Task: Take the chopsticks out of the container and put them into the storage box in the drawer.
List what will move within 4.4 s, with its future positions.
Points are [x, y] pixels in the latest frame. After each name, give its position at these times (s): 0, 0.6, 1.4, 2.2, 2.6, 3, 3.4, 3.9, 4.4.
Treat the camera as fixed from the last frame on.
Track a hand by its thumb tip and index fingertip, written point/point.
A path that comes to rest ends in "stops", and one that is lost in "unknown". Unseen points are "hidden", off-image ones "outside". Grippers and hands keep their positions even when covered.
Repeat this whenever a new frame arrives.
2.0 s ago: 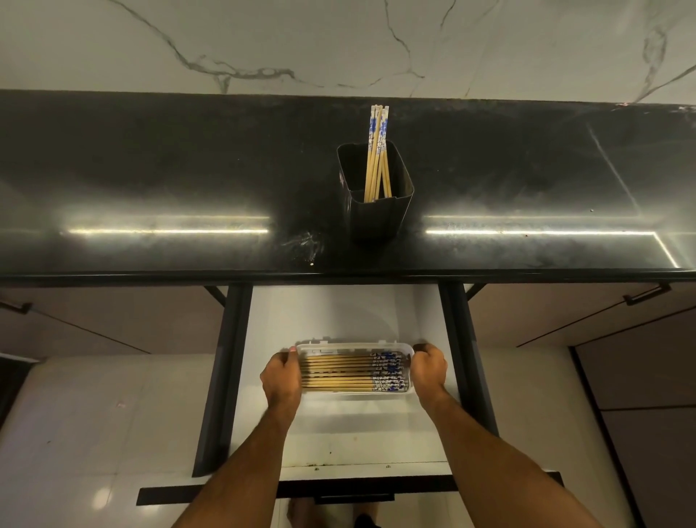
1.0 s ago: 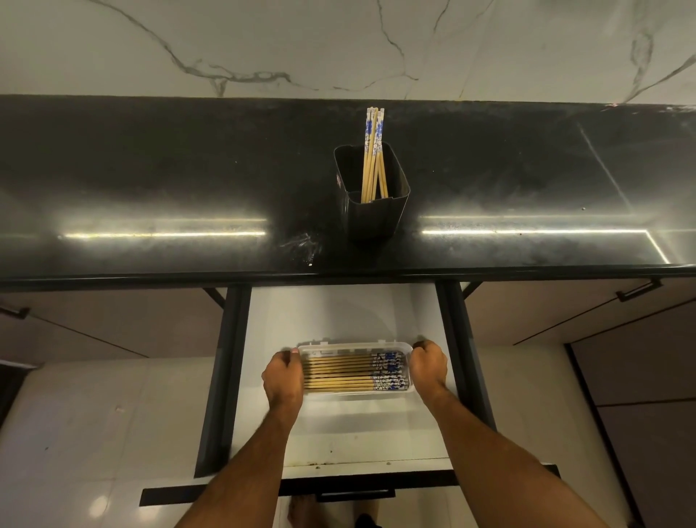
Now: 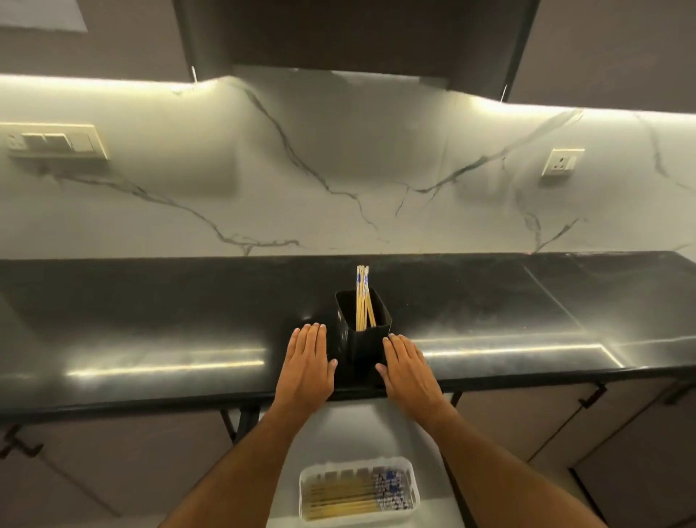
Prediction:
large bunch of wooden chopsticks: [362, 302] [362, 302] [362, 303] [364, 302] [366, 302] [367, 298] [371, 285] [362, 278] [350, 325]
left hand: [334, 357]/[321, 325] [360, 281]/[347, 265] [361, 278]/[361, 273] [361, 271]/[364, 270] [362, 275]/[364, 273] [360, 269]/[363, 266] [372, 254]/[371, 249] [372, 237]/[382, 248] [355, 303]/[357, 321]
right hand: [378, 361]/[386, 337] [369, 275]/[374, 263] [363, 278]/[363, 271] [364, 276]/[366, 270] [367, 277]/[368, 270] [369, 270]/[370, 263] [375, 249]/[376, 242] [379, 231]/[380, 220] [375, 295]/[376, 292]

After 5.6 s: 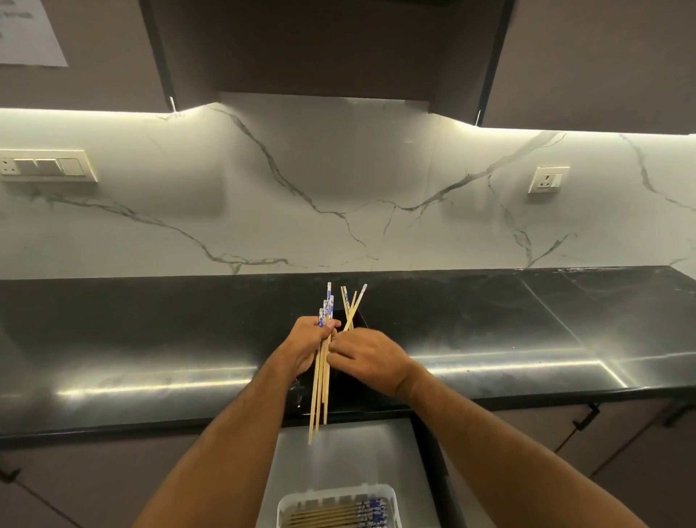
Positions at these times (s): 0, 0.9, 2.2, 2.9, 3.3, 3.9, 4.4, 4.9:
large bunch of wooden chopsticks: [322, 359] [328, 367] [319, 398] [318, 402] [317, 401] [331, 399] [338, 423] [338, 469]
left hand: [330, 325]/[339, 330] [340, 336]/[350, 340] [348, 363]/[355, 367] [348, 370]/[349, 356] [346, 372]/[343, 350] [330, 404]/[333, 409] [330, 431]/[333, 428] [323, 481]/[325, 476]
right hand: [334, 361]/[327, 359] [347, 325]/[357, 293] [352, 353]/[344, 334] [360, 350]/[352, 338] [347, 353]/[339, 343] [372, 368]/[372, 367] [361, 430]/[357, 428] [364, 471]/[365, 471]

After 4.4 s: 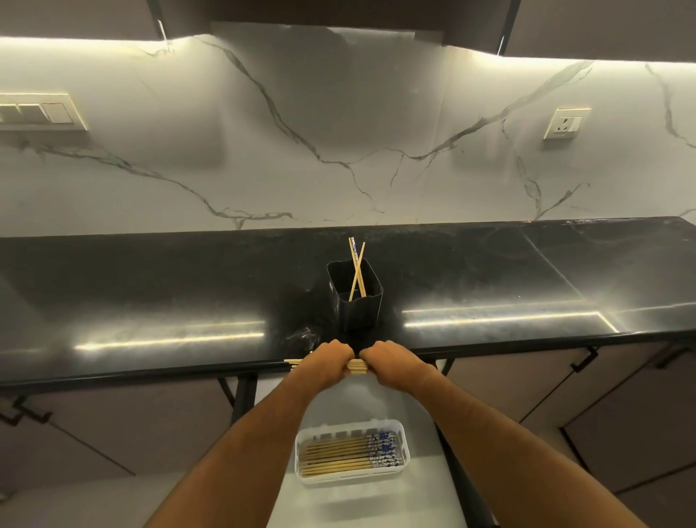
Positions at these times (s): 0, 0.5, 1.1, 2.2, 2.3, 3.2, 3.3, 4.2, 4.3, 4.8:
large bunch of wooden chopsticks: [350, 366] [351, 406] [347, 443] [355, 441] [355, 441] [357, 442] [358, 442] hidden hidden hidden
left hand: [343, 372]/[346, 370] [338, 416]/[339, 412] [321, 449]/[319, 451] [334, 447]/[336, 422] [333, 446]/[334, 421] [333, 450]/[337, 424] [338, 450]/[339, 425] [335, 320]/[325, 297] [338, 300]/[329, 280] [347, 251]/[337, 240]
right hand: [373, 371]/[369, 370] [376, 408]/[377, 407] [374, 450]/[370, 438] [377, 445]/[374, 435] [378, 443]/[375, 432] [379, 441]/[377, 434] [377, 442]/[376, 432] [372, 325]/[380, 300] [372, 306]/[380, 282] [367, 251]/[370, 238]

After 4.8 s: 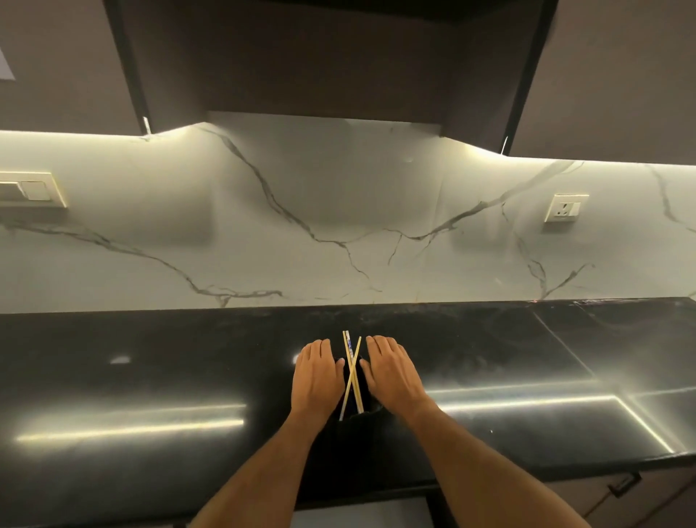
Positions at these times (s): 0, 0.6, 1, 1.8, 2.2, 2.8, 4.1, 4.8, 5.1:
small bunch of wooden chopsticks: [352, 373] [353, 371] [354, 369] [326, 338] [332, 345] [334, 358] [323, 402] [326, 434] [347, 470]
left hand: [340, 356]/[329, 340] [353, 356]/[353, 354] [347, 350]/[351, 352] [299, 309]/[308, 310] [297, 331]/[302, 326] [306, 348]/[313, 341] [314, 414]/[316, 411] [324, 453]/[330, 440] [321, 488]/[325, 473]
right hand: [363, 357]/[368, 339] [355, 339]/[357, 318] [349, 339]/[352, 325] [380, 302]/[383, 303] [381, 338]/[379, 329] [378, 382]/[369, 370] [354, 405]/[379, 372] [361, 454]/[353, 441] [385, 482]/[378, 480]

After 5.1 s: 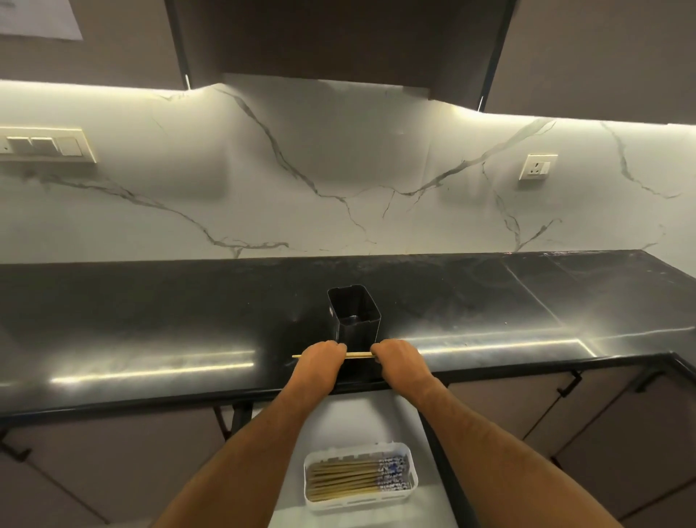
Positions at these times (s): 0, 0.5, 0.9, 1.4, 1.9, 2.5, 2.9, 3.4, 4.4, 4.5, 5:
small bunch of wooden chopsticks: [355, 355] [360, 427] [361, 460] [357, 471] [357, 480] [359, 482] [358, 483] [358, 484] hidden hidden hidden
left hand: [336, 366]/[339, 357] [344, 440]/[342, 437] [346, 474]/[343, 461] [328, 479]/[333, 478] [329, 482]/[333, 461] [335, 483]/[335, 483] [340, 485]/[338, 476] [339, 483]/[340, 462] [314, 458]/[315, 462] [314, 458]/[315, 461] [310, 459]/[310, 466]
right hand: [383, 359]/[378, 359] [381, 437]/[381, 431] [379, 468]/[378, 456] [378, 478]/[377, 473] [382, 475]/[376, 465] [380, 475]/[378, 462] [376, 479]/[374, 470] [378, 476]/[373, 463] [406, 442]/[399, 454] [406, 442]/[399, 453] [408, 441]/[405, 456]

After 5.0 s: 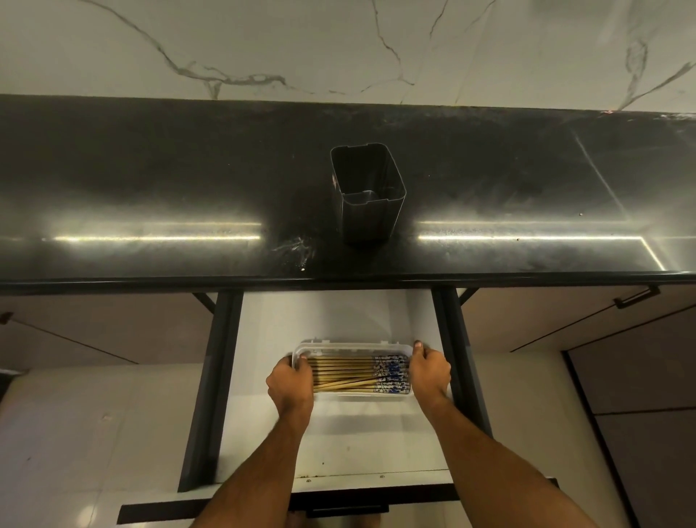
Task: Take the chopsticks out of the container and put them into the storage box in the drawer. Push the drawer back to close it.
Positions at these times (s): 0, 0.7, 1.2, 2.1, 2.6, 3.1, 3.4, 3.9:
kitchen drawer with black handle: [337, 394] [337, 394] [337, 394] [337, 394] [337, 394] [339, 385] [339, 377] [337, 332]
left hand: [301, 355]/[302, 360] [303, 361]/[299, 364] [300, 367]/[297, 366] [313, 403]/[300, 390] outside/[328, 498] outside/[323, 522] outside/[320, 507] [323, 480]/[311, 432]
right hand: [419, 344]/[413, 358] [415, 347]/[411, 360] [407, 354]/[405, 360] [384, 387]/[397, 362] [402, 514]/[407, 474] outside/[396, 506] outside/[399, 499] [390, 476]/[395, 426]

